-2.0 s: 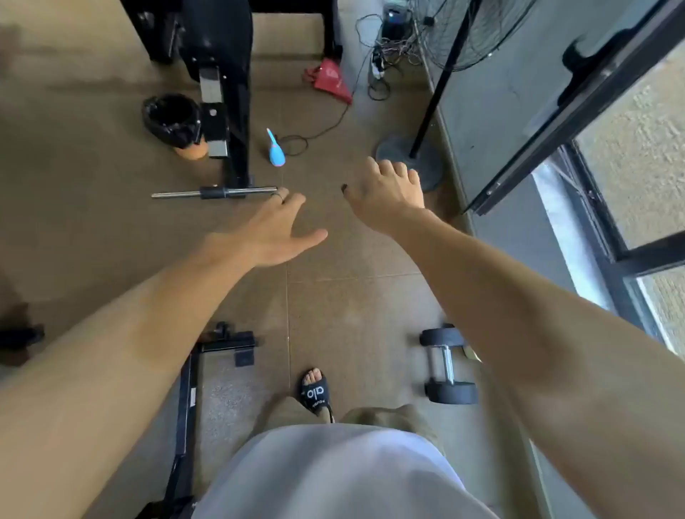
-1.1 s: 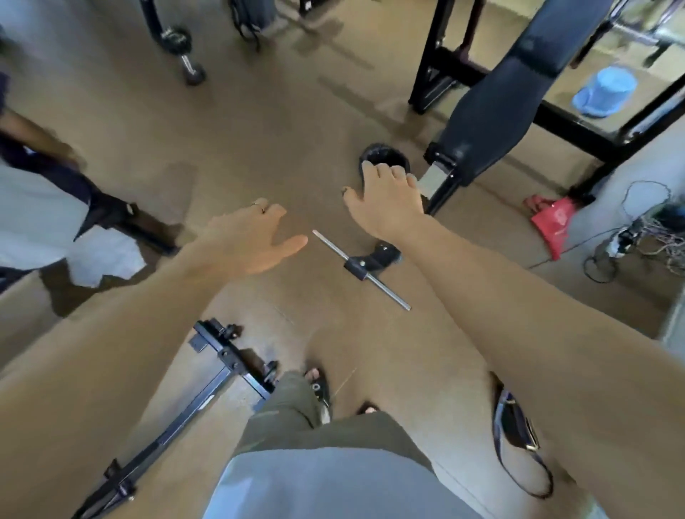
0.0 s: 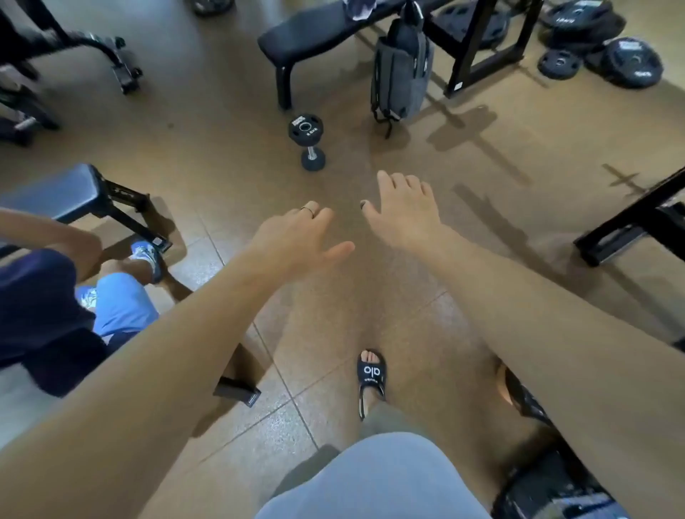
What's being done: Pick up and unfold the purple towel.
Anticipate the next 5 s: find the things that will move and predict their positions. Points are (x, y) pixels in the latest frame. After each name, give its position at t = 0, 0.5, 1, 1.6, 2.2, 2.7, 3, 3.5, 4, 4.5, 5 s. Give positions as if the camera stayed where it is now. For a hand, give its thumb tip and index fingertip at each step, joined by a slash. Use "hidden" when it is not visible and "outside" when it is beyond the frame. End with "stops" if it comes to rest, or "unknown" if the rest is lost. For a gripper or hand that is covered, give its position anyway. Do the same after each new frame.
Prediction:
purple towel: hidden outside outside outside outside outside outside (316, 20) (305, 28) (298, 31) (301, 37)
left hand: (350, 242)/(326, 217) (283, 51)/(272, 50) outside outside outside (327, 9)/(326, 3) (323, 7)/(321, 0) (308, 13)/outside (298, 9)/(294, 9) (295, 7)/(291, 9) (291, 6)/(289, 8)
right hand: (366, 199)/(384, 174) (301, 29)/(314, 17) outside outside outside outside outside outside (309, 7)/(305, 6) outside/(305, 1) outside/(310, 2)

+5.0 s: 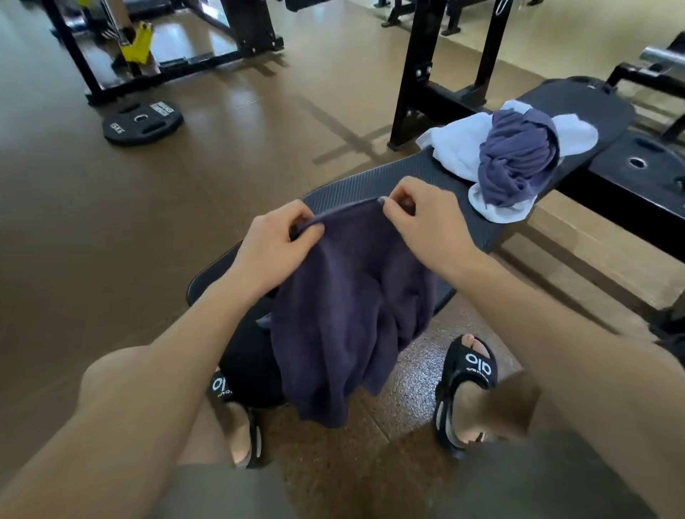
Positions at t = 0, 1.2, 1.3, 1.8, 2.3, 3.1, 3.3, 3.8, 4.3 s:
purple towel: (348, 305) (375, 280) (389, 272) (404, 236) (416, 199) (405, 173) (416, 168) (429, 175) (434, 171)
left hand: (318, 224)/(312, 232) (370, 192)/(383, 165) (376, 183)/(404, 164) (438, 122)/(393, 131) (416, 87)/(389, 97) (372, 129)/(356, 148) (355, 180)/(337, 189) (384, 190)/(396, 154) (371, 189)/(352, 204)
right hand: (384, 198)/(395, 214) (427, 136)/(418, 130) (438, 121)/(426, 114) (462, 53)/(452, 55) outside outside outside (517, 24)/outside outside

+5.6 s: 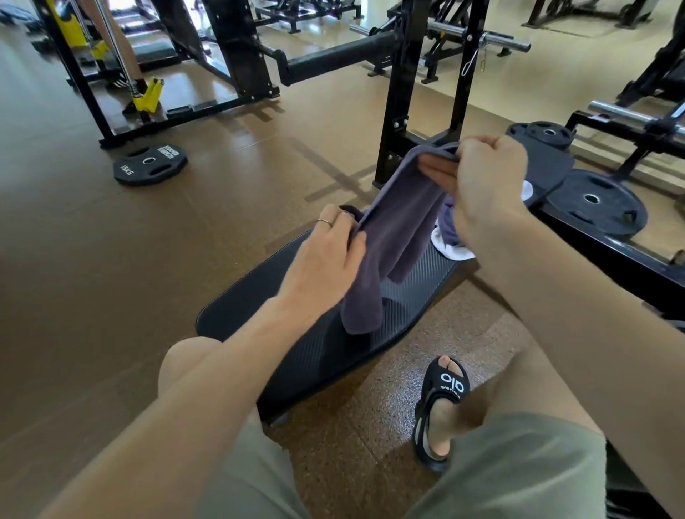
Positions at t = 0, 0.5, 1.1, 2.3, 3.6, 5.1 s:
purple towel: (394, 230) (362, 252) (325, 298) (367, 289) (345, 265) (331, 242)
left hand: (359, 233)/(356, 234) (306, 232)/(295, 231) (348, 212)/(333, 206) (338, 223)/(346, 213) (269, 265)/(258, 276) (224, 196)/(226, 190)
right hand: (466, 157)/(459, 142) (493, 198)/(479, 198) (352, 229)/(341, 197) (373, 210)/(355, 199) (397, 169)/(391, 170) (453, 178)/(451, 176)

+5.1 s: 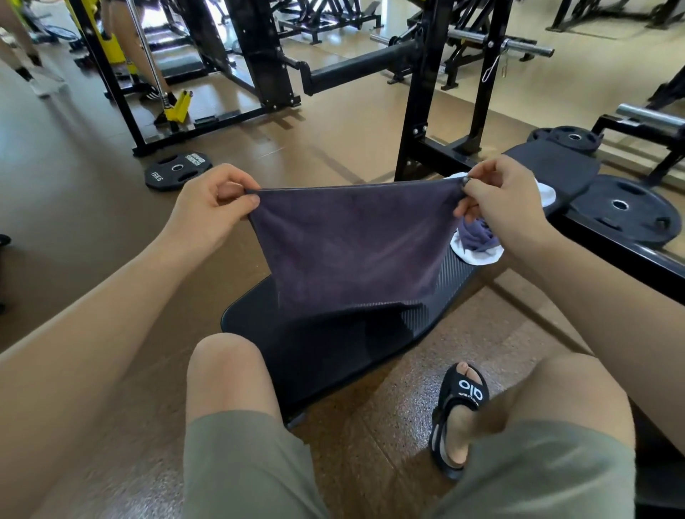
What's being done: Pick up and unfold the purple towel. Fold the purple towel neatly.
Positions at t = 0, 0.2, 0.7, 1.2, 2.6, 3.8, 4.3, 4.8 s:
purple towel: (353, 244) (353, 249) (348, 228) (345, 241) (343, 289) (353, 293) stops
left hand: (254, 200)/(256, 195) (250, 199)/(253, 194) (240, 194)/(247, 186) (232, 188)/(251, 184) (284, 355)/(296, 351) (350, 300)/(343, 252) (348, 309)/(343, 258) (350, 274)/(337, 242)
right hand: (474, 183)/(472, 181) (472, 185)/(469, 182) (464, 184)/(450, 180) (463, 171)/(455, 169) (436, 329)/(429, 320) (392, 246)/(397, 240) (395, 234)/(403, 227) (386, 231)/(390, 215)

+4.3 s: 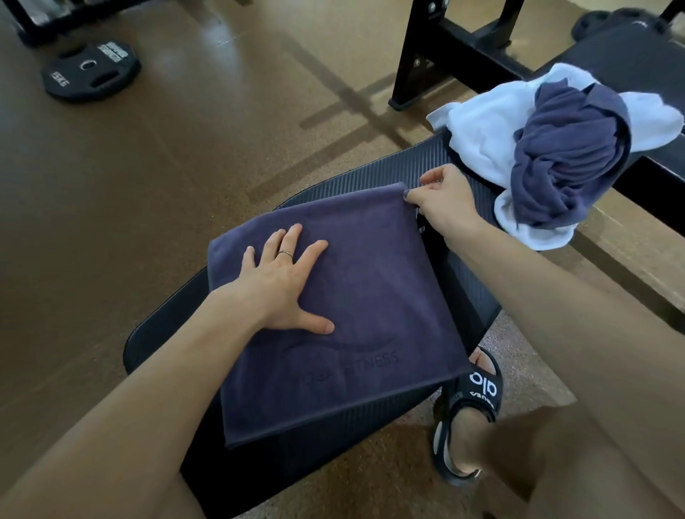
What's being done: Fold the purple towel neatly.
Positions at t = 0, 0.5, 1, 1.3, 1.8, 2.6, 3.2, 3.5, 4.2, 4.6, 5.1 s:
purple towel: (337, 305) (338, 307) (323, 316) (323, 316) (323, 316) (313, 316) (299, 354) (321, 350) (362, 304) (369, 301) (371, 299)
left hand: (332, 327)/(322, 237) (334, 271)/(312, 211) (312, 298)/(292, 242) (297, 368)/(284, 305) (258, 399)/(256, 335) (199, 260)/(206, 237) (139, 279)/(179, 283) (188, 246)/(214, 245) (310, 196)/(311, 203) (315, 194)/(315, 201) (320, 191)/(314, 200)
right hand: (408, 195)/(421, 183) (396, 195)/(402, 164) (346, 251)/(349, 208) (332, 315)/(330, 264) (262, 488)/(256, 406) (234, 467)/(225, 428) outside/(255, 483) (333, 482)/(314, 472) (471, 335)/(458, 351) (466, 330)/(466, 354) (471, 328)/(471, 352)

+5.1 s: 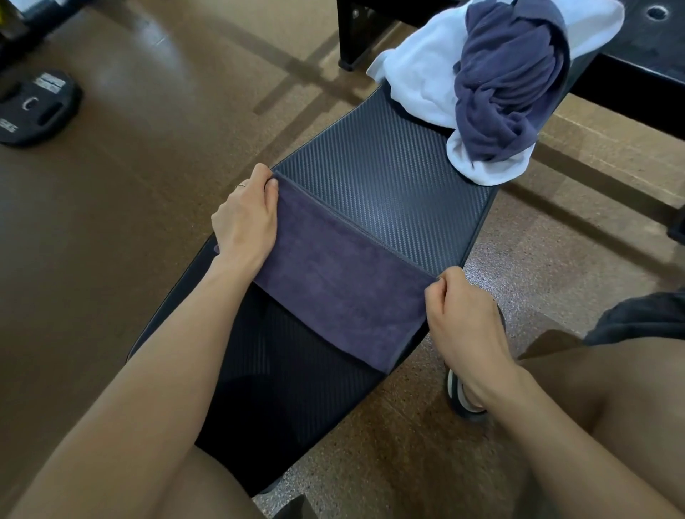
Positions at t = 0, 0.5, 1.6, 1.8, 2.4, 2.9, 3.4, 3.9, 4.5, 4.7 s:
purple towel: (334, 274) (332, 273) (332, 273) (333, 274) (327, 267) (326, 273) (326, 273) (338, 298) (335, 313) (329, 322)
left hand: (267, 179)/(265, 190) (270, 178)/(267, 187) (272, 174)/(268, 182) (275, 177)/(269, 179) (283, 187)/(287, 185) (310, 204)/(310, 195) (387, 336)/(359, 282) (361, 375)/(372, 356) (359, 390)/(367, 376) (334, 413)/(350, 396)
right hand: (439, 278)/(443, 301) (434, 279)/(440, 294) (439, 274)/(447, 290) (437, 273)/(448, 284) (352, 290)/(354, 249) (352, 291)/(357, 247) (391, 284)/(395, 244) (431, 339)/(425, 281) (437, 373)/(402, 307) (428, 383)/(370, 342)

